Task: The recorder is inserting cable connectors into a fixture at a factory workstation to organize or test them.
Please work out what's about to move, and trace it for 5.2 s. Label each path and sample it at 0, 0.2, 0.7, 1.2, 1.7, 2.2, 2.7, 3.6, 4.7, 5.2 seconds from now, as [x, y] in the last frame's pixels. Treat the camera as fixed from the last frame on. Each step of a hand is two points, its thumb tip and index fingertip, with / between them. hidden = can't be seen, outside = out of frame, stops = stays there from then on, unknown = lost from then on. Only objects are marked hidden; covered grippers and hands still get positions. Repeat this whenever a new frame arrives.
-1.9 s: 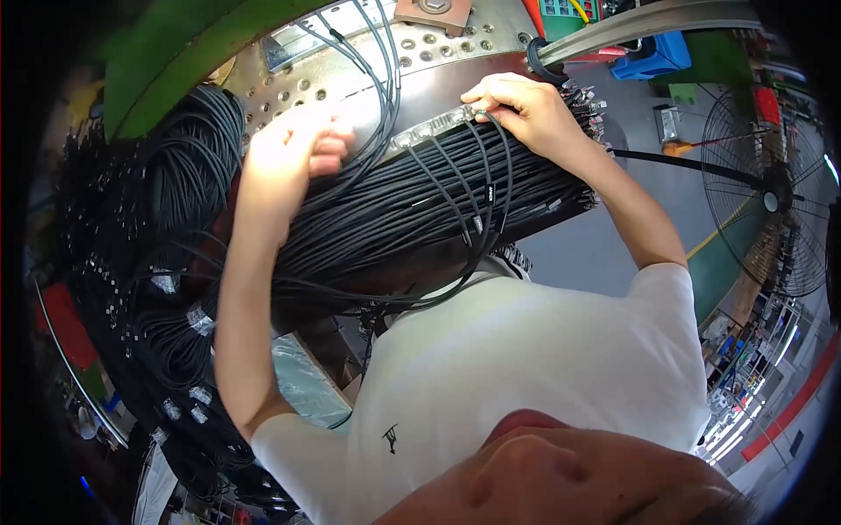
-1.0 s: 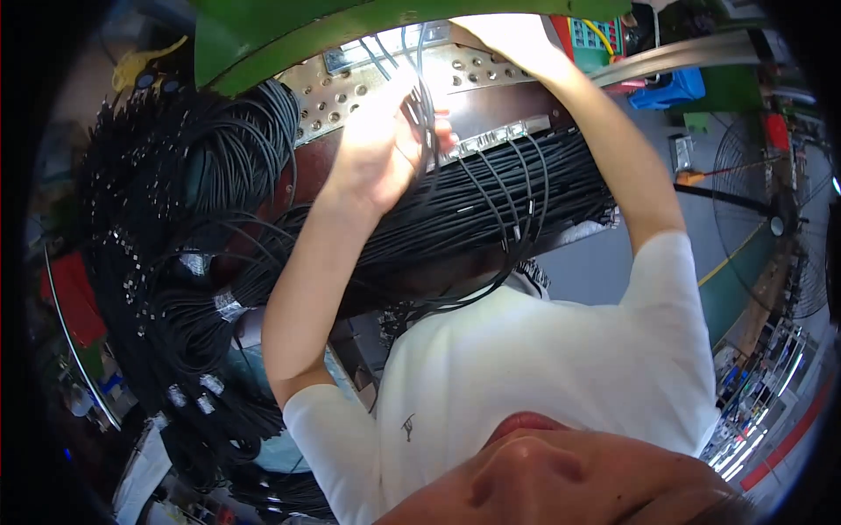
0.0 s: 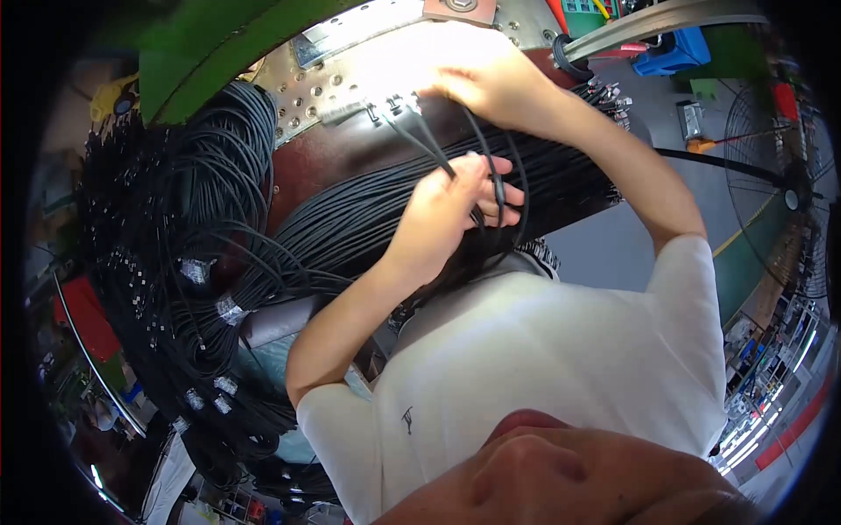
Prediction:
black comb-shaped plastic runner: [392, 106] [392, 106] [392, 106] [392, 106] [392, 106] [392, 106] [392, 106] [392, 106] [392, 106] [448, 103]
bunch of four black cables: [476, 184] [413, 128] [422, 121] [432, 127] [431, 130] [431, 128] [431, 129] [431, 129] [431, 129] [299, 165]
left hand: [456, 145]/[484, 161] [359, 25]/[379, 38] [342, 30]/[353, 3] [353, 25]/[338, 7] [352, 28]/[332, 8] [361, 17]/outside [355, 20]/[331, 14] [388, 327]/[386, 319] [412, 321]/[413, 302] [402, 222]/[368, 176]
right hand: [422, 85]/[409, 69] [400, 18]/[386, 22] outside [419, 6]/outside [416, 13]/[409, 1] outside outside [644, 177]/[649, 159] [584, 262]/[579, 244] [452, 102]/[454, 58]

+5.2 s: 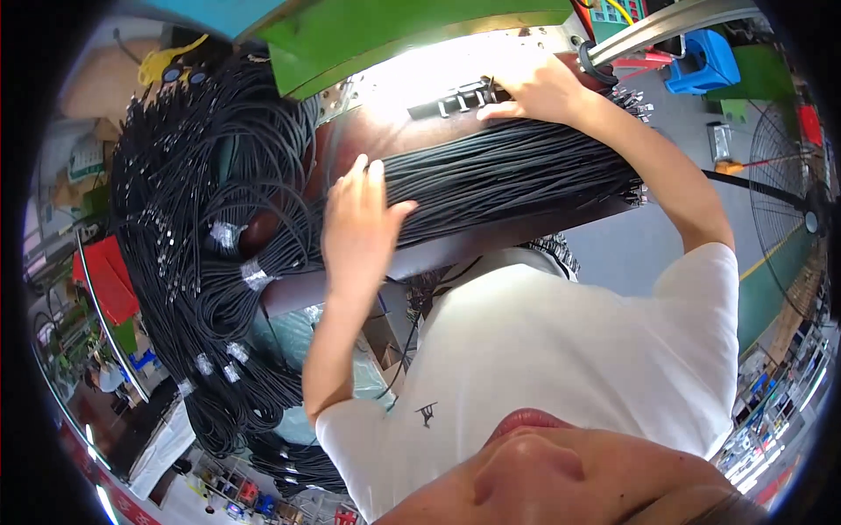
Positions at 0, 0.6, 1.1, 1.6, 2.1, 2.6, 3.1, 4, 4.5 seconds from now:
slotted metal fixture bar: [440, 94] [460, 93] [479, 91] [527, 107] [502, 115] stops
black comb-shaped plastic runner: [467, 98] [668, 127] hidden hidden hidden hidden hidden hidden hidden
bunch of four black cables: [328, 151] [419, 143] stops
bunch of four black cables: hidden hidden [585, 186] [506, 177] [471, 207] [503, 204] [503, 188] stops
left hand: [421, 208]/[392, 164] [418, 206]/[401, 196] [592, 194]/[600, 213] [518, 189]/[534, 192] [462, 192]/[493, 191] [485, 184]/[509, 184] [513, 177]/[526, 206] [471, 165]/[503, 182] [472, 167]/[505, 182]
right hand: [472, 100]/[474, 59] [677, 130]/[687, 122] [493, 105]/[480, 88] [515, 166]/[509, 168] [506, 130]/[503, 120] [498, 125]/[496, 120] [518, 128]/[516, 111] [513, 125]/[504, 115] [519, 126]/[510, 114]

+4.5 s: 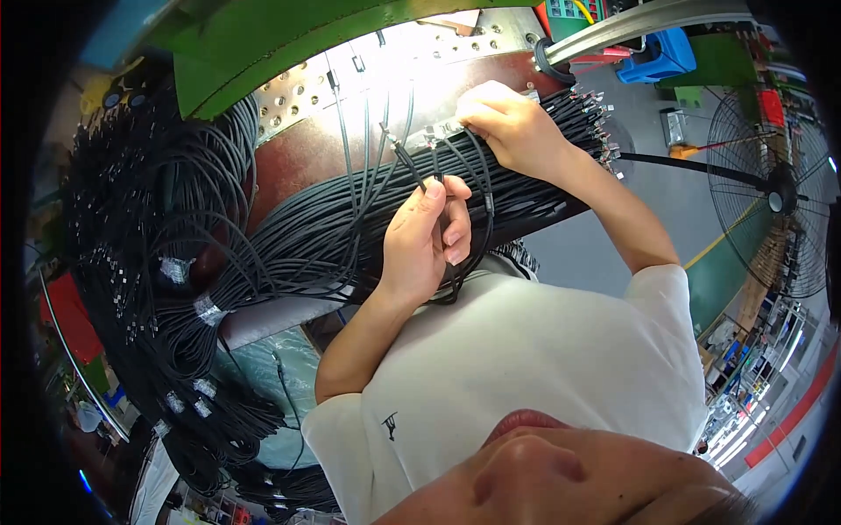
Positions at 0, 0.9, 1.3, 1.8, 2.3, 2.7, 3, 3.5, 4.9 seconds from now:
bunch of four black cables: [371, 157] [371, 157] [371, 157] [371, 157] [374, 118] [381, 119] [371, 130] [211, 231] hidden
bunch of four black cables: [457, 203] [476, 192] [484, 192] [490, 201] [490, 201] [490, 201] [490, 201] [490, 201] [405, 99]
left hand: [429, 180]/[464, 194] [442, 146]/[473, 150] [460, 151]/[488, 165] [418, 173]/[424, 168] [347, 26]/[373, 24] [364, 35]/[400, 43] [355, 73]/[396, 83] [119, 290]/[158, 298] [299, 37]/[294, 25]
right hand: [477, 131]/[468, 119] [501, 113]/[503, 109] [498, 115]/[496, 103] [514, 108]/[509, 100] [513, 107]/[513, 102] outside outside [439, 85]/[432, 53] [402, 29]/[389, 19]

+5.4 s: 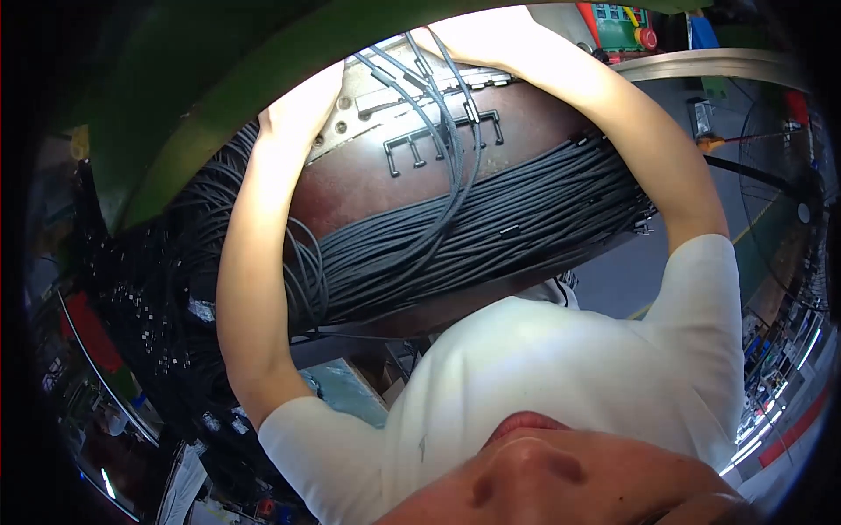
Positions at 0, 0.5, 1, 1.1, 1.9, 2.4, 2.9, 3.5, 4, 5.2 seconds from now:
slotted metal fixture bar: [434, 94] [434, 94] [434, 94] [434, 94] [434, 94] [434, 94] [434, 94] [434, 94] [487, 93] [556, 180]
black comb-shaped plastic runner: [443, 138] [443, 138] [443, 138] [443, 138] [443, 138] [443, 138] [463, 125] hidden hidden hidden
bunch of four black cables: [453, 144] [447, 144] [447, 144] [447, 144] [447, 144] [447, 144] [445, 172] [398, 177] [449, 197] [449, 197]
bunch of four black cables: hidden hidden hidden hidden hidden hidden hidden hidden [591, 225] [509, 227]
left hand: [341, 44]/[336, 17] [352, 38]/[320, 22] [337, 63]/[317, 34] [339, 144]/[315, 94] [379, 309]/[367, 293] [405, 327]/[402, 312] [522, 264]/[496, 185] [355, 271]/[354, 251] [598, 230]/[577, 248] [509, 236]/[533, 233]
right hand: [423, 38]/[412, 25] [438, 28]/[429, 12] [482, 26]/[472, 6] [521, 42]/[510, 18] [588, 214]/[584, 195] [624, 201]/[622, 190] [502, 116]/[491, 90] [473, 105]/[475, 78] [482, 103]/[471, 83] [554, 174]/[563, 152]

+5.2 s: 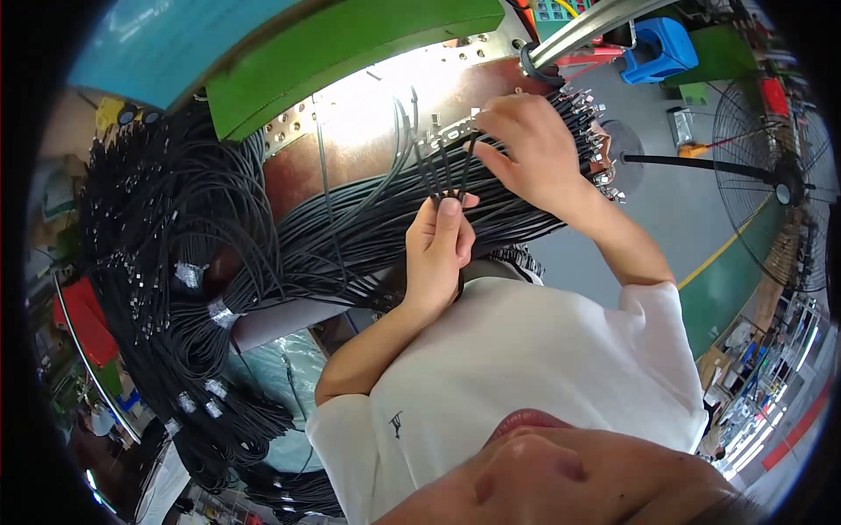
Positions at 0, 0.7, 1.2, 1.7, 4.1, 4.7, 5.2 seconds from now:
slotted metal fixture bar: [457, 129] [450, 129] [444, 132] [449, 130] [409, 137] [425, 144] hidden
slotted metal fixture bar: hidden hidden hidden hidden [345, 44] [398, 83] [398, 83]
bunch of four black cables: [392, 157] [392, 157] [392, 157] [392, 157] [350, 152] hidden hidden
bunch of four black cables: [447, 194] [432, 204] [437, 202] [454, 203] [477, 210] [477, 210] [357, 140]
left hand: [445, 199]/[472, 201] [431, 204]/[463, 206] [435, 199]/[466, 203] [448, 200]/[474, 223] [340, 135]/[348, 166] [286, 213]/[312, 212] [315, 33]/[325, 42]
right hand: [480, 142]/[480, 119] [460, 161]/[439, 153] [446, 159]/[433, 146] [457, 136]/[455, 129] [372, 44]/[370, 41] [455, 131]/[443, 117] [375, 20]/[365, 20]

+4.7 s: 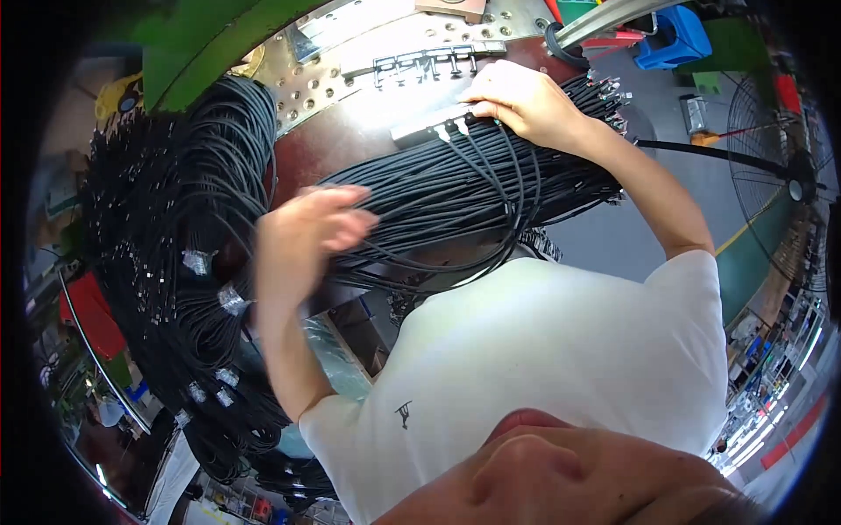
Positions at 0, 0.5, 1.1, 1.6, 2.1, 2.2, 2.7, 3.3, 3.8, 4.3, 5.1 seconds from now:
slotted metal fixture bar: [423, 59] [423, 59] [423, 59] [423, 59] [423, 59] [423, 59] [423, 59] [423, 59] hidden hidden [443, 75]
black comb-shaped plastic runner: [424, 66] [424, 66] [424, 66] [424, 66] [424, 66] [424, 66] [424, 66] [423, 65] [469, 51] hidden hidden
bunch of four black cables: [510, 197] [374, 117] [414, 108] [419, 119] [419, 119] [419, 119] [419, 119] [419, 119] [329, 173] [383, 150] [383, 150]
left hand: [297, 197]/[324, 195] [324, 7]/[336, 16] [320, 34]/[323, 6] [324, 25]/[302, 12] [378, 302]/[369, 293] [368, 296]/[358, 290] [364, 282]/[353, 264] [519, 258]/[525, 188] [343, 202]/[333, 185] [477, 191]/[456, 179] [637, 158]/[630, 178]
right hand: [476, 109]/[464, 94] outside [390, 5]/outside [397, 3]/outside [583, 201]/[585, 177] [575, 212]/[568, 192] [568, 196]/[563, 178] [478, 86]/[471, 45] [477, 68]/[490, 45] [503, 84]/[492, 51] [462, 87]/[452, 71]

